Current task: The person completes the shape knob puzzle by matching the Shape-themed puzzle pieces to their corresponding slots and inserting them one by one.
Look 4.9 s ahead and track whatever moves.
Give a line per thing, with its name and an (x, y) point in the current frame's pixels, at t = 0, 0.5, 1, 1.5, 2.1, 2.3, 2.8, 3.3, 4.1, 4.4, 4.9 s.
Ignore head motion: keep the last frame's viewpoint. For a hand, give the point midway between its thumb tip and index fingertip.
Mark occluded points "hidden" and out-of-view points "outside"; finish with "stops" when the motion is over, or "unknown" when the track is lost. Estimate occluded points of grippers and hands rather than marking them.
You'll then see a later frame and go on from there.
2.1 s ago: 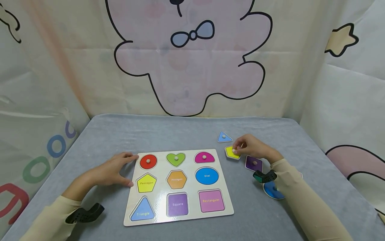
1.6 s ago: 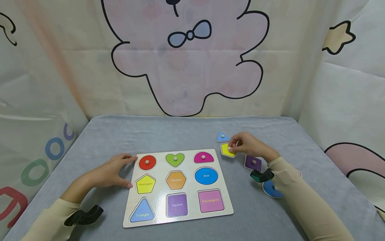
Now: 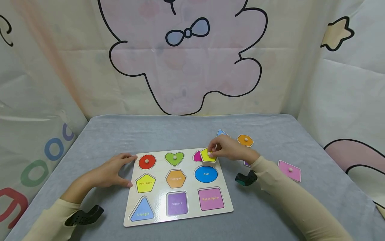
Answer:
yellow pentagon puzzle piece: (208, 156) (200, 158) (189, 162) (182, 165) (171, 170) (166, 172) (155, 179) (148, 182) stops
right hand: (212, 156) (202, 158) (192, 162) (185, 165) (173, 171) (168, 173) (158, 179) (149, 182) (146, 185) (145, 185) (151, 180)

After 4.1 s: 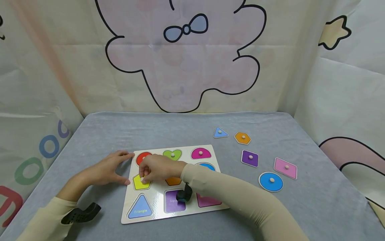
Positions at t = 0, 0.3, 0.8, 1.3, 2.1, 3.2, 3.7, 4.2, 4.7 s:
right hand: (144, 182) (143, 182) (149, 178) (164, 170) (196, 156) (229, 141) (237, 137) (243, 135) (246, 137)

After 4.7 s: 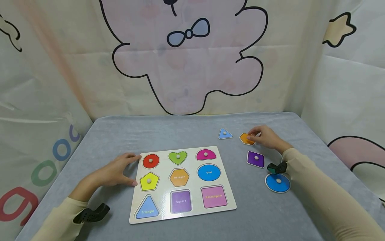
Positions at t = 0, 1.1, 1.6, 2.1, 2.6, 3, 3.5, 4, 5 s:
orange hexagon puzzle piece: (248, 139) (248, 138) (245, 137) (241, 137) (232, 141) (225, 145) (218, 150) (211, 155) (199, 163)
right hand: (251, 138) (251, 139) (249, 137) (245, 137) (236, 141) (229, 146) (221, 150) (215, 155) (201, 163)

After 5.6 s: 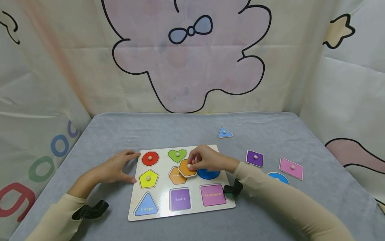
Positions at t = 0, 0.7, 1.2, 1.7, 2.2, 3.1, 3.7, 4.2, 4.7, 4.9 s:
orange hexagon puzzle piece: (188, 168) (181, 173) stops
right hand: (191, 169) (183, 174) (181, 175) (180, 176) (181, 178) (198, 164) (223, 154) (247, 152) (262, 162) (268, 166)

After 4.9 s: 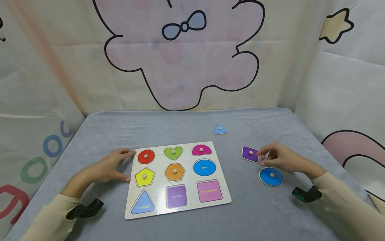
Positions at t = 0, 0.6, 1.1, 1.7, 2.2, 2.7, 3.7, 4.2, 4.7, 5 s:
blue oval puzzle piece: (271, 177) (271, 177) (271, 177) (271, 176) (267, 171) (256, 167) (239, 160) (225, 161) (212, 165) (207, 167)
right hand: (262, 162) (275, 173) (277, 176) (277, 176) (272, 171) (262, 167) (243, 161) (230, 161) (217, 166) (212, 167)

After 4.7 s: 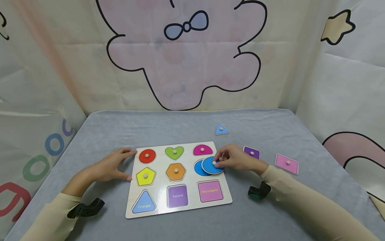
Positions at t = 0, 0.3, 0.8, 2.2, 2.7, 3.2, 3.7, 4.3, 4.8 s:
blue oval puzzle piece: (213, 165) (208, 167) (206, 166) stops
right hand: (217, 166) (213, 167) (210, 166) (208, 168) (208, 169) (208, 165) (215, 150) (222, 136) (226, 130)

